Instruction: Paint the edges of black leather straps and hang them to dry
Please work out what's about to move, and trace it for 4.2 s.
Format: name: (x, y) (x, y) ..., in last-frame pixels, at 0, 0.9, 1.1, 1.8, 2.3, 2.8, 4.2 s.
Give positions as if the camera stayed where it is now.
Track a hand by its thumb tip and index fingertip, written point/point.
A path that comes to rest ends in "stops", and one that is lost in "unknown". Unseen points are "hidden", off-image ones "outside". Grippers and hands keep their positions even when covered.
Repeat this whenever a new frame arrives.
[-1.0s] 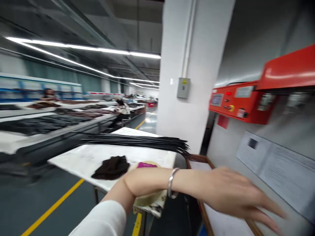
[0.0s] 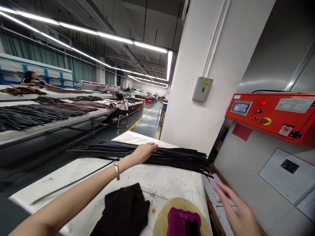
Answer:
black leather strap: (121, 159) (235, 215) (249, 232) (213, 233) outside outside (220, 232)
left hand: (158, 151)/(158, 154) (225, 223)/(217, 224) (206, 224)/(198, 225) (192, 228)/(189, 233) (190, 232)/outside (192, 232)/outside (197, 207)/(191, 203)

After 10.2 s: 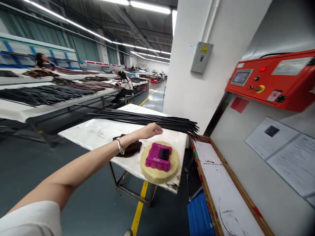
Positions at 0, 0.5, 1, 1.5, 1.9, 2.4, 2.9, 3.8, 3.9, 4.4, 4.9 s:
black leather strap: hidden hidden (136, 123) (171, 125) (182, 128) (171, 146) (168, 153) (169, 154) (170, 155) (173, 149) (190, 169)
left hand: (162, 133)/(163, 134) (140, 120)/(139, 119) (146, 121)/(146, 123) (135, 111)/(131, 114) (174, 128)/(171, 129) (159, 143)/(158, 145) (157, 148)/(156, 151) (155, 150)/(156, 153) (157, 151)/(158, 154) (164, 152)/(164, 153) (170, 154)/(168, 154)

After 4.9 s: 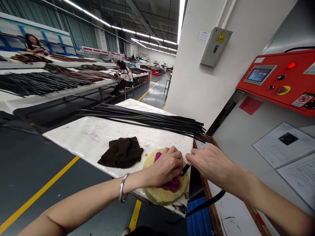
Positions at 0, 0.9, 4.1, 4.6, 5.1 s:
black leather strap: (212, 201) (183, 173) hidden hidden hidden
left hand: (182, 172)/(179, 171) (137, 160)/(141, 154) unknown
right hand: (197, 161)/(197, 168) (180, 172)/(177, 175) unknown

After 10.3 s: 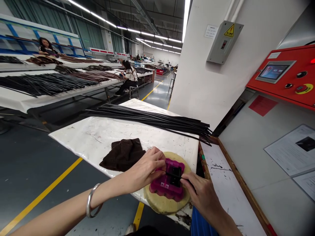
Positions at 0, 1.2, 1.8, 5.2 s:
black leather strap: (183, 178) (196, 171) (191, 180) hidden
left hand: (165, 172)/(163, 176) (181, 173)/(177, 172) (133, 145)/(139, 145) unknown
right hand: (184, 180)/(181, 182) (204, 174)/(198, 173) (188, 178)/(184, 180) unknown

